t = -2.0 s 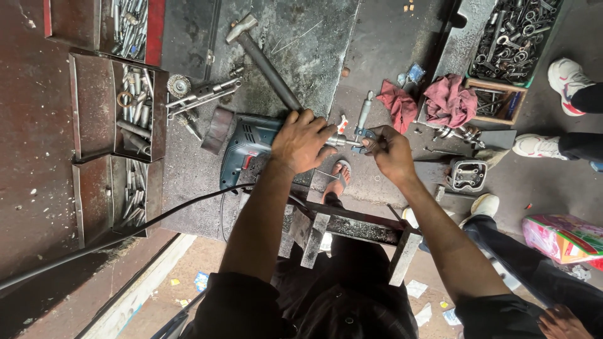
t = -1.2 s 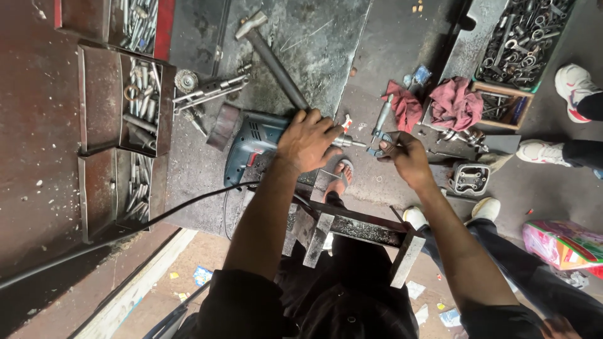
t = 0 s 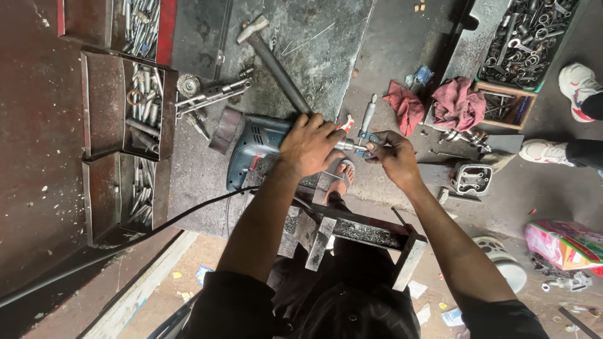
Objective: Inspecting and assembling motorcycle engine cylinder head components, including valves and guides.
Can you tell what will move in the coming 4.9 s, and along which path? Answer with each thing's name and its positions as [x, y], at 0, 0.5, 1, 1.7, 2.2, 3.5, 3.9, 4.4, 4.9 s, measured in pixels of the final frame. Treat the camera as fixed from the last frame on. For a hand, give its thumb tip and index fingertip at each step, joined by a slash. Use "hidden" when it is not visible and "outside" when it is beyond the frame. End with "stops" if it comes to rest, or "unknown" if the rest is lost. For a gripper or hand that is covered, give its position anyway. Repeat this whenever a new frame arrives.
blue electric drill: [264, 140] [258, 144] [260, 154] stops
micrometer with blue frame: [365, 131] [467, 154] [294, 93] [256, 106] stops
piece of emery cloth: [226, 130] [226, 130] [213, 132] [214, 122] [329, 185] [355, 216] [363, 207] [365, 213] [364, 207]
small steel pin: [360, 148] [356, 147] [344, 161] stops
left hand: [339, 156]/[339, 132] [338, 153]/[336, 127] [255, 110]/[248, 92] [217, 122]/[207, 118] [319, 183]/[313, 171] [360, 202]/[347, 200] [358, 201]/[355, 189] [368, 227]/[366, 198] [371, 225]/[359, 198]
right hand: [370, 146]/[370, 142] [474, 153]/[471, 149] [306, 100]/[313, 86] [321, 124]/[323, 113] [349, 187]/[347, 178] [368, 197]/[361, 187] [367, 192]/[374, 183] [374, 199]/[375, 176] [383, 187]/[370, 176]

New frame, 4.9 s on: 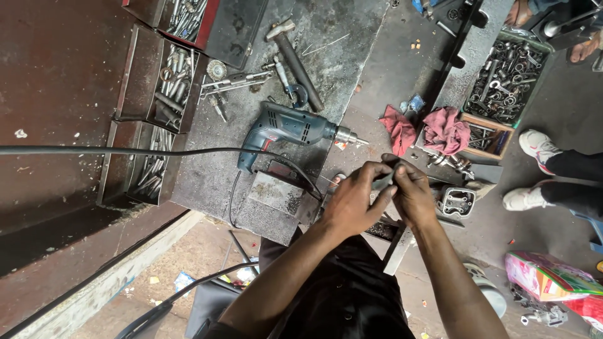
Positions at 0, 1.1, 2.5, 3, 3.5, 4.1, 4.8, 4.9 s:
piece of emery cloth: [384, 179] [362, 151] [362, 152] [373, 155] [362, 154] stops
left hand: [394, 189]/[383, 167] [272, 144]/[243, 123] [267, 142]/[242, 119] stops
right hand: [400, 167]/[386, 160] [364, 150]/[367, 138] [363, 150]/[364, 144] [377, 155]/[375, 148] [364, 151]/[366, 144] stops

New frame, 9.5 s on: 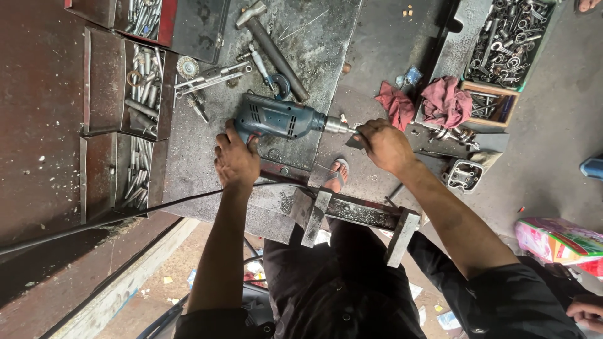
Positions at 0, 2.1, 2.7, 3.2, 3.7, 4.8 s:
blue electric drill: [273, 119] [306, 141] [216, 205] [196, 226] [194, 220] [197, 221]
piece of emery cloth: [356, 140] hidden [290, 90] stops
small steel pin: [352, 131] [371, 149] [279, 181] [187, 214] [187, 209] [193, 207]
left hand: [253, 143]/[226, 122] [304, 154]/[319, 127] [235, 213]/[204, 182] [206, 218]/[187, 200] [201, 213]/[187, 196] [206, 213]/[189, 197]

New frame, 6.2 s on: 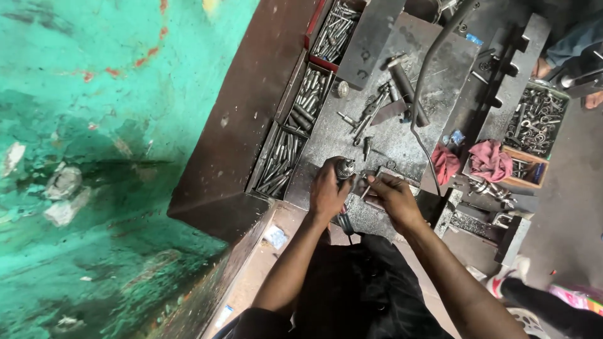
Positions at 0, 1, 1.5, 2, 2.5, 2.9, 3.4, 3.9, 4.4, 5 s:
blue electric drill: [343, 186] [352, 185] [357, 186] [353, 180] [357, 181] [356, 179] [367, 166] [349, 143] [343, 127] [330, 118]
left hand: [353, 178]/[339, 162] [355, 175]/[343, 163] [359, 183]/[352, 160] [356, 176]/[346, 159] [351, 173]/[345, 154] [348, 175]/[341, 154] [359, 167]/[353, 152] [360, 111]/[351, 93] [356, 106]/[356, 107] [355, 103]/[357, 96]
right hand: [370, 180]/[364, 181] [368, 174]/[364, 176] [377, 187]/[369, 182] [354, 175]/[360, 160] [350, 170]/[360, 159] [357, 167]/[364, 159] [381, 157]/[387, 151] [396, 191]/[396, 185] [388, 298]/[389, 294] [381, 311]/[380, 311]

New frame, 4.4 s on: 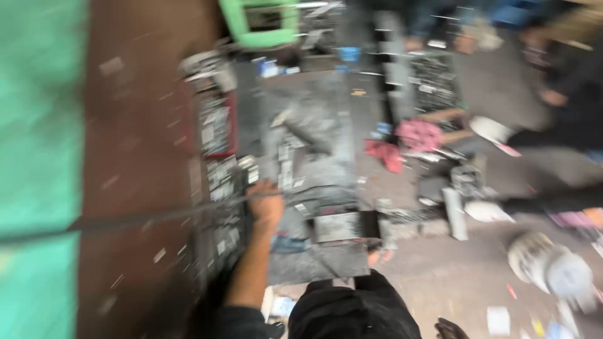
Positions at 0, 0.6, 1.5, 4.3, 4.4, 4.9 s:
blue electric drill: [269, 221] [257, 218] [584, 248] hidden hidden hidden
small steel pin: hidden hidden hidden [498, 181] [497, 178] [500, 161]
white perforated plastic stool: [551, 266] [551, 266] [551, 266] hidden [468, 254] [463, 243]
left hand: [272, 190]/[272, 190] [268, 189]/[265, 183] outside [498, 182]/[500, 182] [498, 179]/[501, 180] [500, 163]/[505, 161]
right hand: [438, 317]/[437, 311] outside/[440, 338] [513, 312]/[508, 308] unknown

